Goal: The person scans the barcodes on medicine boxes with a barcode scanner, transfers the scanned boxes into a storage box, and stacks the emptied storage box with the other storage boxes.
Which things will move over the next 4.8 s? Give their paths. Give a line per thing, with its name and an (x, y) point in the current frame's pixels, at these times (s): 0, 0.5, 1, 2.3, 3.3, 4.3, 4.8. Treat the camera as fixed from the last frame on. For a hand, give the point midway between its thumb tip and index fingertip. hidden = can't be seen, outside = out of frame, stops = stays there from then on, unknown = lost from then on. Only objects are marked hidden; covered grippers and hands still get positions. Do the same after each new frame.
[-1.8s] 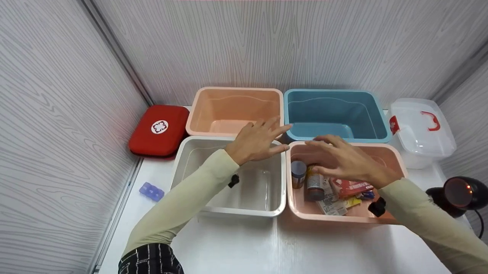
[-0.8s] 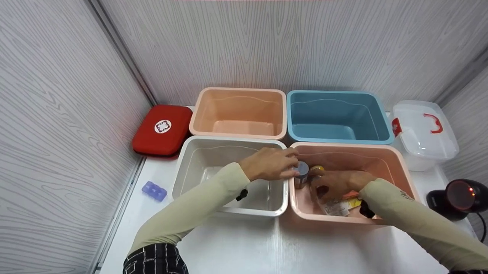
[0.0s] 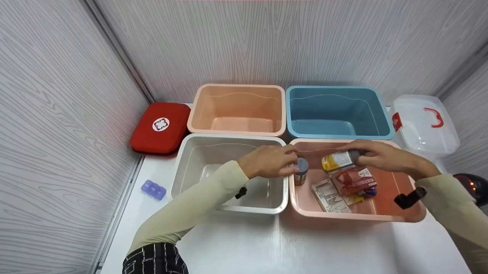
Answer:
yellow-labelled medicine bottle with grey cap: (339, 160) (379, 134) (423, 138) (432, 198) (439, 193) (432, 196) (453, 149)
right hand: (343, 154) (382, 130) (422, 139) (436, 194) (430, 192) (434, 193) (456, 145)

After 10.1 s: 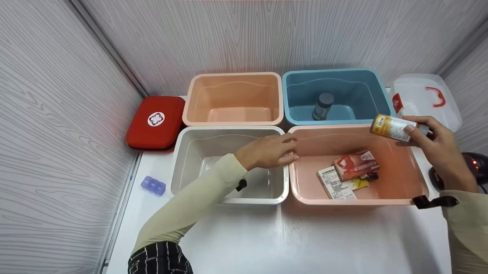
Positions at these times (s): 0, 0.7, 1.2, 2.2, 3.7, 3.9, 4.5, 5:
orange-and-white medicine bottle with grey cap: (396, 128) (437, 142) (437, 166) (443, 172) (447, 181) (448, 181) (451, 181) (447, 183)
right hand: (400, 120) (435, 141) (443, 162) (445, 171) (443, 177) (441, 177) (444, 178) (448, 180)

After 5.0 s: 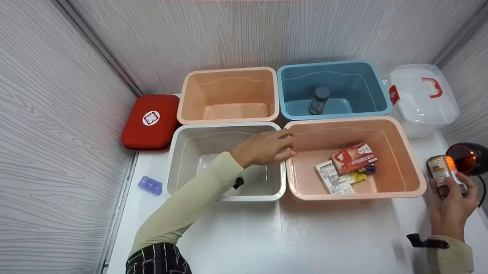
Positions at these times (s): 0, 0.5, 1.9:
orange-and-white medicine bottle with grey cap: (445, 174) (432, 170) (376, 76)
right hand: (446, 171) (432, 167) (375, 69)

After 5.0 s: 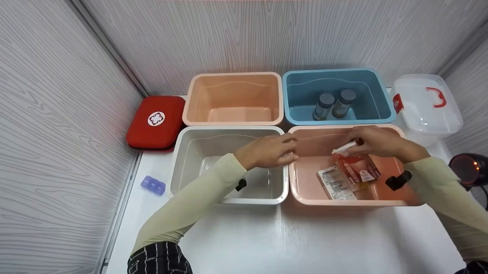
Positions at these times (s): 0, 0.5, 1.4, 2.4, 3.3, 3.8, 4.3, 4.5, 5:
red medicine box: (356, 164) (359, 140) (395, 128) (447, 161) (438, 172) (441, 171) (438, 172) (434, 172) (434, 166)
right hand: (337, 149) (366, 131) (390, 125) (455, 154) (439, 167) (443, 166) (438, 167) (430, 166) (434, 159)

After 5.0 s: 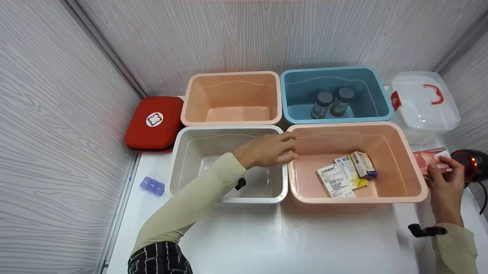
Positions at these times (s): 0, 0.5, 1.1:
red medicine box: (432, 162) (444, 104) (355, 77)
right hand: (432, 156) (450, 96) (358, 68)

